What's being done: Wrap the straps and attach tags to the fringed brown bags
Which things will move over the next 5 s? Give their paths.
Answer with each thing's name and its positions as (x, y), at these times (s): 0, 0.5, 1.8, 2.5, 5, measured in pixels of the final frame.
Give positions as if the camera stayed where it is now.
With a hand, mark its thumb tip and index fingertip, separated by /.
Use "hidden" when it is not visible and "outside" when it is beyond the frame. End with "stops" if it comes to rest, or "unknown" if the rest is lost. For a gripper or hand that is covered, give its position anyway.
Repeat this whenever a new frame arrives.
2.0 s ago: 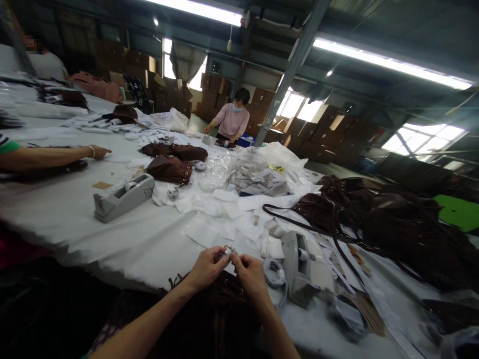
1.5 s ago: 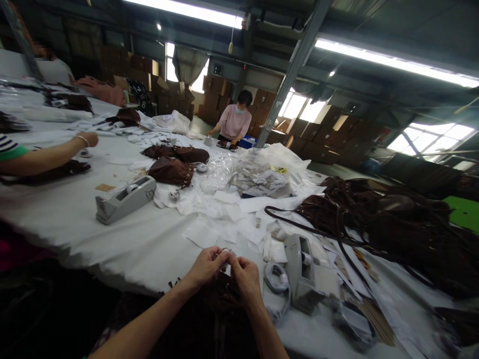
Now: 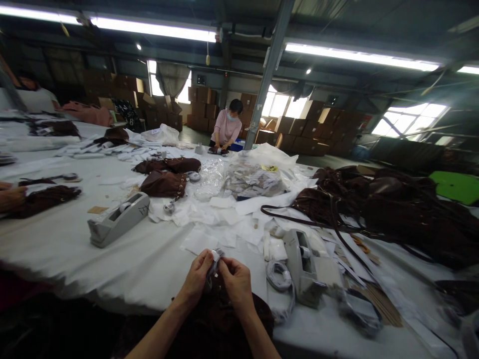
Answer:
fringed brown bag: (217, 321) (218, 322) (207, 300) (203, 294) (223, 303)
left hand: (214, 252)/(216, 260) (214, 255)/(216, 260) (187, 204)/(182, 206) (172, 213)/(180, 213) (236, 256)/(233, 266)
right hand: (218, 259)/(215, 260) (220, 258)/(222, 260) (232, 268)/(230, 290) (212, 241)/(211, 256) (223, 267)/(225, 272)

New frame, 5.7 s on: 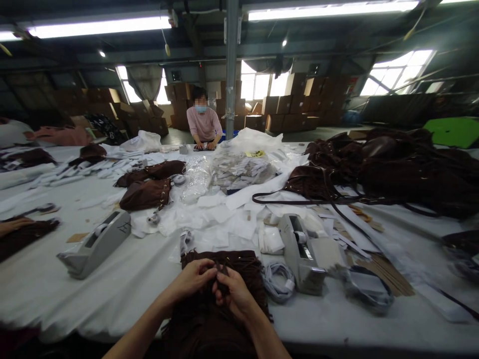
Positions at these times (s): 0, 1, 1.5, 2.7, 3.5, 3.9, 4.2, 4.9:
fringed brown bag: (217, 307) (211, 286) hidden (209, 318) (207, 319) (209, 318) (207, 321) (207, 322)
white wrapping paper sheet: (212, 237) (206, 220) (215, 265) (214, 283) (216, 279) (220, 281) (215, 274) (208, 286)
left hand: (217, 263)/(214, 266) (207, 226)/(204, 219) (202, 274)/(205, 259) (216, 268)/(218, 269) (222, 271)/(221, 265) (221, 277)/(221, 265) (223, 281)/(220, 271) (213, 270)/(216, 269)

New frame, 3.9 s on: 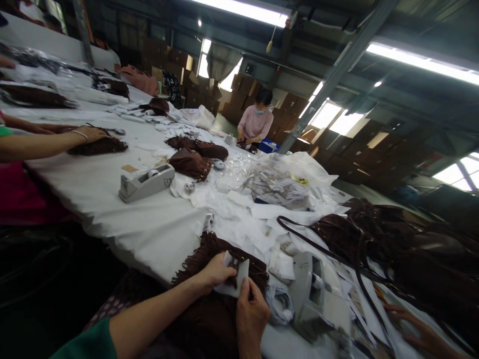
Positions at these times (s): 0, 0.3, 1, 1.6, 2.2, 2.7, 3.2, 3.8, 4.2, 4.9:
fringed brown bag: (213, 297) (213, 299) (213, 300) (214, 300) (213, 299) (214, 303) (212, 308) (210, 306) (211, 306) (219, 298)
white wrapping paper sheet: (234, 274) (233, 266) (224, 272) (221, 276) (223, 269) (225, 272) (228, 273) (225, 280) stops
left hand: (235, 272)/(238, 262) (236, 276)/(237, 266) (235, 263)/(233, 263) (231, 269)/(225, 264) (228, 268)/(227, 263) (223, 275)/(231, 263) (219, 290)/(234, 271) (238, 268)/(229, 283) (233, 274)/(227, 280) (230, 273)/(227, 282)
right hand: (245, 278)/(243, 274) (231, 279)/(227, 275) (238, 272)/(230, 279) (228, 261)/(233, 274) (229, 260)/(234, 275) (227, 262)/(231, 278) (235, 260)/(233, 275) (235, 261)/(235, 281) (238, 259)/(235, 283) unknown

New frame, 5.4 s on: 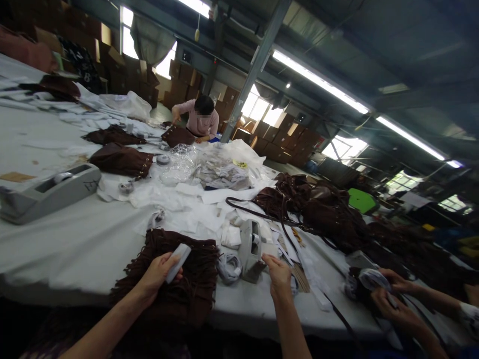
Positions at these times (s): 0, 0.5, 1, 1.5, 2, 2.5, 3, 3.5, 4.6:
white wrapping paper sheet: (178, 261) (177, 263) (180, 258) (176, 257) (177, 258) (180, 259) (181, 263) (177, 267) (175, 271)
left hand: (184, 254)/(182, 260) (183, 254)/(182, 261) (182, 257)/(182, 261) (181, 257)/(179, 262) (182, 256)/(180, 262) (182, 253)/(185, 258) (180, 266)/(181, 275) (178, 271)/(178, 284) (177, 275)/(176, 287)
right hand: (264, 253)/(263, 258) (259, 277)/(257, 288) (189, 255)/(188, 262) (181, 252)/(182, 263) (181, 249)/(192, 269) (193, 249)/(188, 263) (187, 251)/(185, 263) (261, 249)/(258, 258) (261, 268)/(256, 277)

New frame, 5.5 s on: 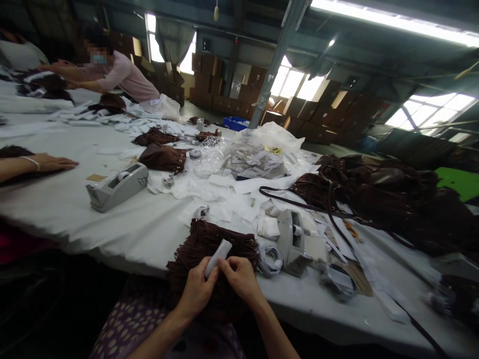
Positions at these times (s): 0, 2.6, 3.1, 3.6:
fringed brown bag: (213, 269) (168, 149) (183, 158) (183, 158)
left hand: (221, 265)/(221, 266) (187, 139)/(183, 136) (238, 226)/(239, 222) (236, 232)/(238, 226)

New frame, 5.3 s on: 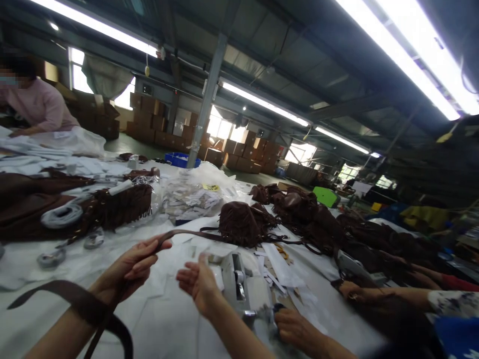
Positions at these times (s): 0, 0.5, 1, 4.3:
fringed brown bag: (244, 223) (243, 224) (218, 198) outside
right hand: (183, 242)/(172, 250) (271, 293)/(280, 292) (221, 217)/(226, 210) (188, 295)/(195, 301)

